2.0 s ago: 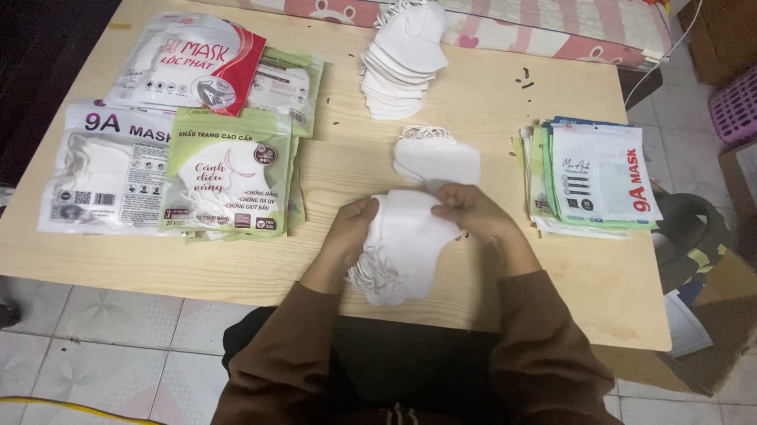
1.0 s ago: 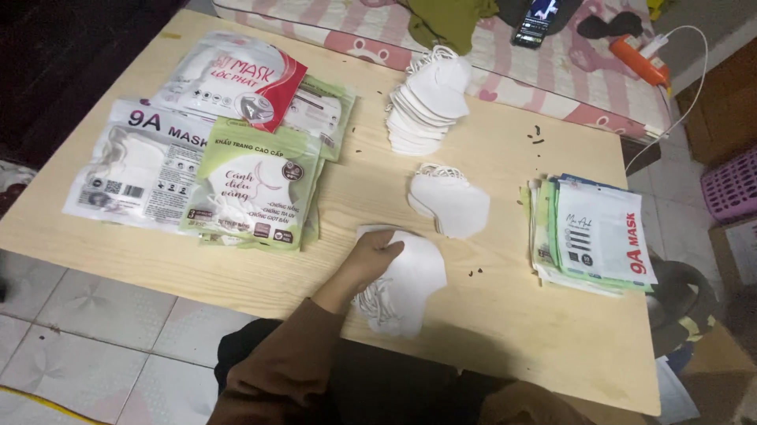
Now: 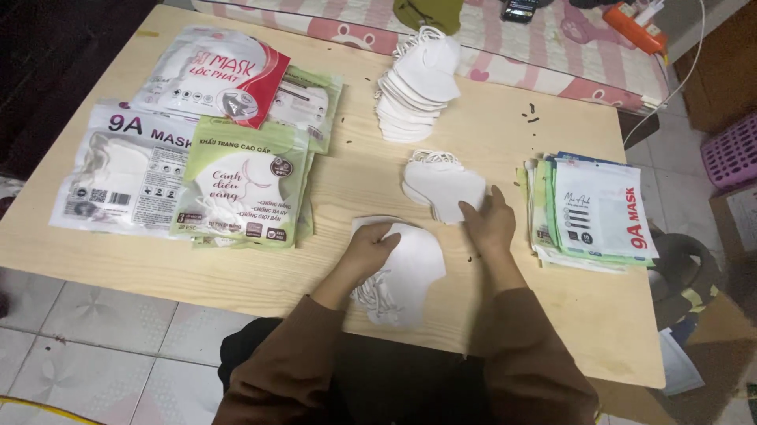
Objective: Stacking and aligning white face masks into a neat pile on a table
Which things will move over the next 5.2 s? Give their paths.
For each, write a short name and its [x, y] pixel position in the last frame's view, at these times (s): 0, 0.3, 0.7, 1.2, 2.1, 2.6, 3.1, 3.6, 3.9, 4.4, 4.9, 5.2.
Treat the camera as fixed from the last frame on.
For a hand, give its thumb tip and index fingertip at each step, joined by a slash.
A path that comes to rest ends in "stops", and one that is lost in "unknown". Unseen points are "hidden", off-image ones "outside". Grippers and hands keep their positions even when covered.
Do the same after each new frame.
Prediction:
stack of white face masks: [402, 268] [402, 265] [403, 264] [392, 273] [398, 271] [402, 272] [412, 270] [421, 262] [419, 250] [413, 258] [412, 265] [418, 263]
white face mask: [447, 189] [450, 188] [460, 184] [436, 250] [412, 263] [424, 270] [416, 267] hidden hidden hidden hidden hidden
white face mask: hidden hidden hidden [449, 184] [449, 184] [449, 184] [449, 184] [451, 188] [462, 183] [474, 227] [435, 261] [424, 265]
left hand: [400, 233]/[404, 228] [398, 232]/[403, 224] [401, 231]/[404, 225] [395, 225]/[402, 224] [400, 224]/[407, 229] [398, 227]/[405, 216] [397, 233]/[401, 228] [406, 225]/[408, 220] [393, 218]/[398, 212] [388, 213]/[396, 210] [398, 214]/[408, 212] [413, 227]/[420, 223]
right hand: [464, 204]/[495, 190] [466, 207]/[489, 186] [484, 189]/[491, 185] [460, 229]/[460, 213] [426, 236]/[425, 226] [432, 234]/[430, 227] [452, 207]/[452, 203] [470, 204]/[497, 183] [496, 182]/[501, 179] [507, 198]/[504, 192] [451, 222]/[445, 220] [431, 225]/[427, 224]

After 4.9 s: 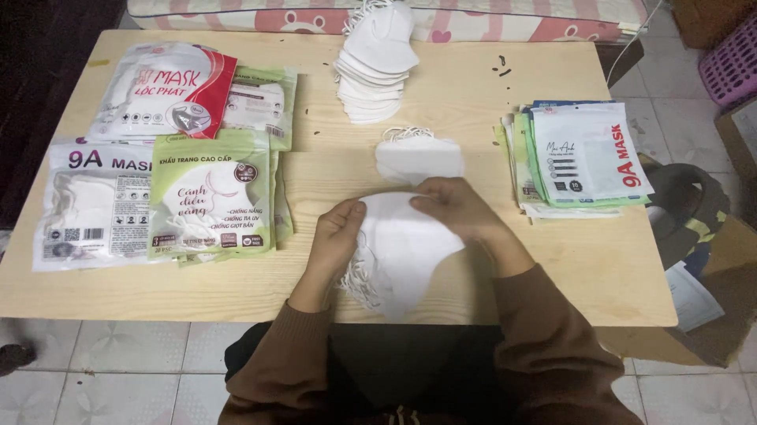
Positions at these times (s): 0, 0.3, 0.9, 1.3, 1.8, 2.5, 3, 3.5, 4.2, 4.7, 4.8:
stack of white face masks: [384, 250] [389, 247] [304, 199] [316, 203] [374, 238] [371, 237] [369, 244] [387, 253] [378, 241] [362, 235] [365, 242]
loose bunch of white face masks: [386, 289] [386, 289] [392, 263] [415, 186] [418, 179] stops
white face mask: hidden hidden hidden hidden [423, 188] [426, 191] [404, 259] [393, 253] [380, 241] [363, 235] hidden
white face mask: hidden hidden hidden hidden hidden hidden hidden [424, 180] [425, 190] [430, 242] [408, 258]
left hand: [361, 202]/[372, 197] [377, 213]/[384, 207] [249, 187]/[252, 176] [269, 187]/[271, 176] [358, 210]/[365, 203] [358, 208]/[366, 202] [365, 211]/[375, 208] [379, 219]/[390, 214] [361, 212]/[371, 208] [346, 213]/[355, 206] [358, 214]/[370, 211]
right hand: [415, 200]/[409, 199] [397, 207]/[393, 206] [373, 257]/[380, 196] [415, 179]/[463, 146] [429, 189]/[448, 165] [458, 163]/[457, 156] [400, 225]/[397, 216] [389, 220]/[391, 213] [444, 184]/[451, 171] [428, 201]/[426, 186] [406, 225]/[404, 210]

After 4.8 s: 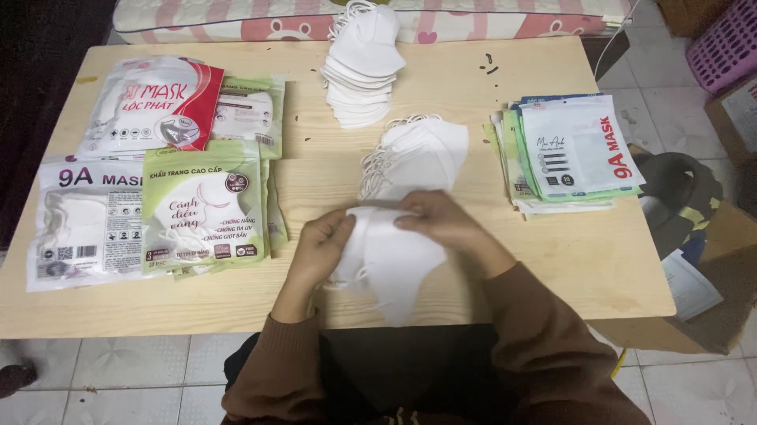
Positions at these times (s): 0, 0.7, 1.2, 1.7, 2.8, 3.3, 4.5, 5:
stack of white face masks: [357, 246] [355, 241] [351, 241] [355, 245] [345, 241] [373, 258] [373, 252] [369, 249]
white face mask: [400, 260] [357, 241] [350, 241] [355, 246] [345, 242] hidden hidden hidden
white face mask: hidden [414, 195] [414, 195] [414, 195] [420, 190] [383, 257] [375, 252] [370, 249]
white face mask: hidden hidden hidden hidden hidden [411, 182] [414, 186] [436, 184]
left hand: [349, 218]/[361, 214] [332, 214]/[340, 209] [325, 213]/[334, 208] [334, 216]/[343, 220] [323, 211]/[331, 205] [355, 218]/[366, 218] [360, 221]/[366, 211] [356, 218]/[362, 209]
right hand: [397, 226]/[395, 211] [425, 175]/[421, 168] [470, 128]/[459, 134] [684, 287]/[698, 275] [446, 175]/[453, 166] [387, 224]/[390, 215] [440, 182]/[445, 172] [472, 162]/[475, 155]

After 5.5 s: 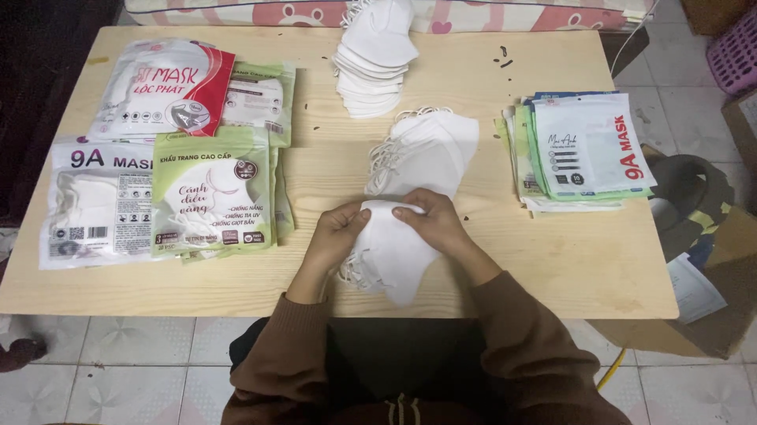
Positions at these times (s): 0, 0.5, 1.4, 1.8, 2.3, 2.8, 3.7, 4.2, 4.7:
white face mask: hidden [416, 174] [435, 183] [434, 263] [393, 252] [390, 248] [387, 244] hidden hidden
white face mask: hidden hidden hidden hidden hidden [419, 171] [433, 173] [394, 245] [388, 247]
right hand: [396, 210]/[403, 201] [422, 185]/[426, 180] [479, 157]/[484, 153] [413, 230]/[411, 223] [394, 212]/[396, 208] [407, 195]/[408, 190] [470, 161]/[476, 158] [395, 210]/[398, 208] [395, 209]/[400, 207]

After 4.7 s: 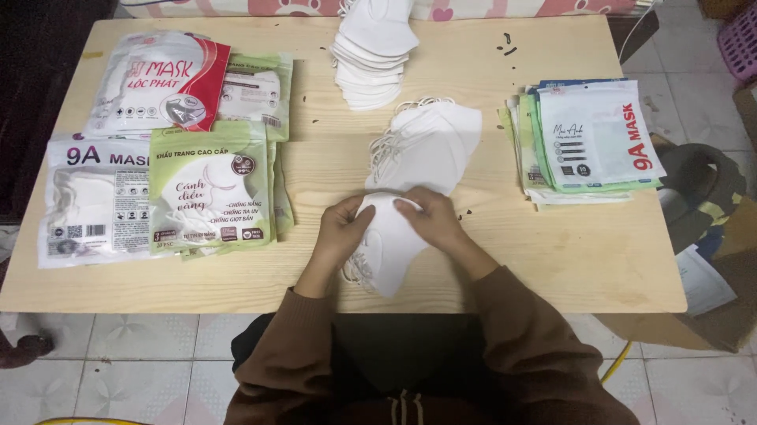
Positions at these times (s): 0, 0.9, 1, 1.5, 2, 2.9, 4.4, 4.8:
white face mask: [420, 165] [417, 171] [416, 171] [417, 172] [414, 172] [396, 245] [389, 238] hidden
white face mask: hidden hidden hidden hidden hidden [418, 165] [434, 163] [399, 233]
left hand: [376, 207]/[379, 195] [372, 214]/[387, 203] [371, 214]/[387, 208] [370, 214]/[386, 210] [371, 217]/[386, 212] [371, 203]/[378, 205] [369, 203]/[373, 199] [363, 197]/[371, 194]
right hand: [395, 203]/[401, 201] [443, 177]/[454, 167] [446, 176]/[453, 172] [444, 174]/[455, 166] [442, 175]/[447, 169] [402, 206]/[400, 198] [487, 149]/[490, 144] [416, 192]/[415, 182]

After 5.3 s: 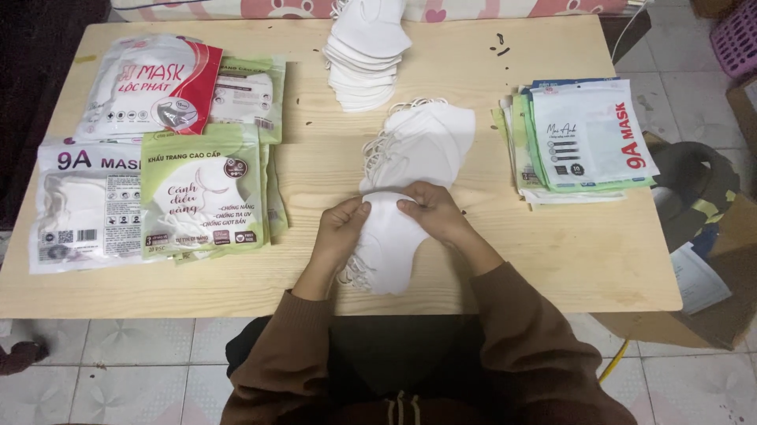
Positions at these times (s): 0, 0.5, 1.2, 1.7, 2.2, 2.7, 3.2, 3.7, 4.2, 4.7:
white face mask: [414, 163] [414, 170] [413, 170] [415, 170] [404, 243] [390, 245] [387, 241] [386, 240] hidden hidden
white face mask: hidden hidden hidden hidden hidden [412, 165] [415, 170] [427, 161] [398, 241] [396, 245]
right hand: [399, 203]/[399, 196] [436, 181]/[452, 158] [444, 171]/[453, 163] [438, 165]/[444, 157] [403, 200]/[403, 193] [391, 207]/[395, 205] [440, 181]/[457, 158] [460, 154]/[469, 146] [407, 208]/[407, 194] [402, 208]/[403, 196]

